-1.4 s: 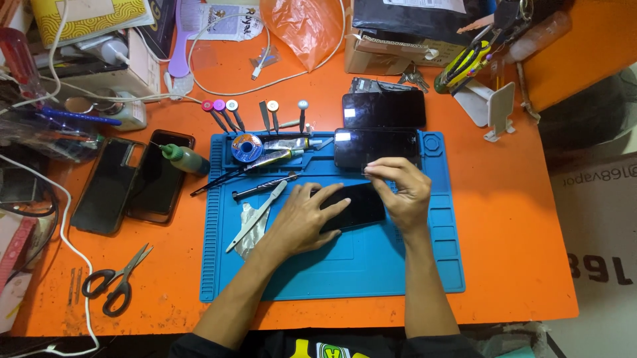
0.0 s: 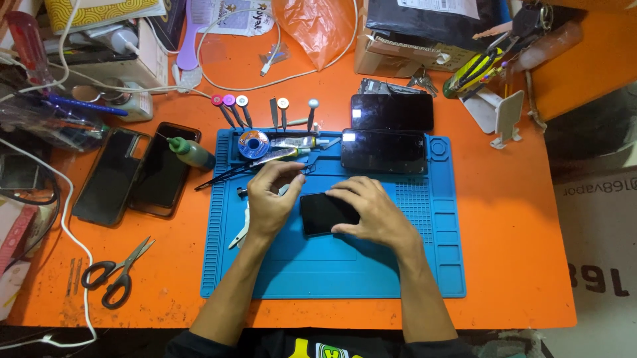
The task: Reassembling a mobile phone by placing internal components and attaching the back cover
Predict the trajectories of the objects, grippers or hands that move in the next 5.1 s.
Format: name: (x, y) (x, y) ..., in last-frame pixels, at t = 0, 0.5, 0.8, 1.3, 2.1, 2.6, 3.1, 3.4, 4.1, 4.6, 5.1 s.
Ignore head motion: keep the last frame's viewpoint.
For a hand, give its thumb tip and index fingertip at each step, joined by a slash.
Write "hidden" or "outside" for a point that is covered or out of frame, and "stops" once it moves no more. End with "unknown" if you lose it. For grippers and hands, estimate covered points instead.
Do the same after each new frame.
black smartphone: (336, 212) (357, 208) (361, 206) (358, 215) (352, 219) (350, 219) (353, 224) (355, 224) (344, 214) (373, 162) (388, 145)
small SIM card tray: (309, 167) (291, 169) (300, 172) (324, 178) (320, 181) (321, 182) hidden hidden hidden hidden hidden
left hand: (303, 175)/(304, 164) (284, 166)/(280, 153) (302, 175)/(297, 161) (319, 186)/(317, 173) (316, 187)/(316, 176) (320, 190)/(321, 179) (329, 189)/(333, 169) (335, 191)/(337, 170) (308, 182)/(319, 171) (338, 174)/(334, 166) (356, 153)/(350, 149)
right hand: (331, 230)/(330, 195) (338, 207)/(352, 170) (359, 184)/(355, 150) (353, 193)/(345, 162) (347, 198)/(342, 168) (344, 199)/(339, 168) (344, 201)/(336, 168) (348, 199)/(337, 169) (336, 207)/(341, 163) (389, 185)/(384, 150) (397, 165)/(396, 149)

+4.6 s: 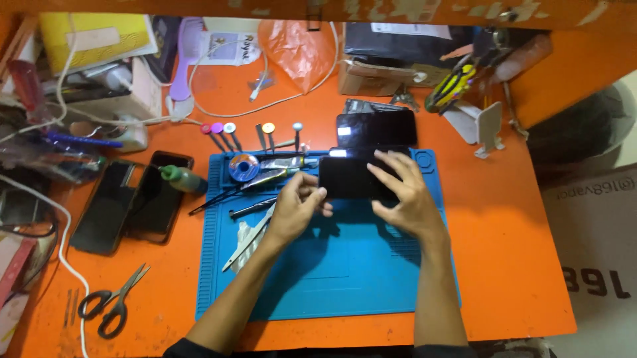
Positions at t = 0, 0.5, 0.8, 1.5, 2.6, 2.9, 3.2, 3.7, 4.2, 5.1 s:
black smartphone: (358, 178) (372, 161) stops
white cleaning toothbrush: (252, 237) (252, 237) (252, 237) (239, 191) (255, 175) stops
black precision screwdriver: (258, 207) (258, 207) (258, 207) (258, 207) (288, 188) (282, 155) (283, 144) (286, 140) (290, 139) (282, 141)
left hand: (325, 192)/(322, 184) (342, 170)/(336, 167) (310, 191)/(309, 182) (268, 177)/(272, 181) (286, 187)/(280, 174) (274, 155)/(278, 145) (278, 145)/(283, 130) (282, 143)/(286, 124) (284, 139)/(285, 117) (269, 190)/(279, 180)
right hand: (375, 200)/(366, 167) (382, 180)/(379, 165) (377, 180)/(376, 167) (305, 207)/(298, 189) (307, 198)/(307, 176) (306, 202)/(304, 181) (317, 200)/(314, 192) (323, 197)/(323, 191) (324, 199)/(323, 193) (321, 210)/(320, 199)

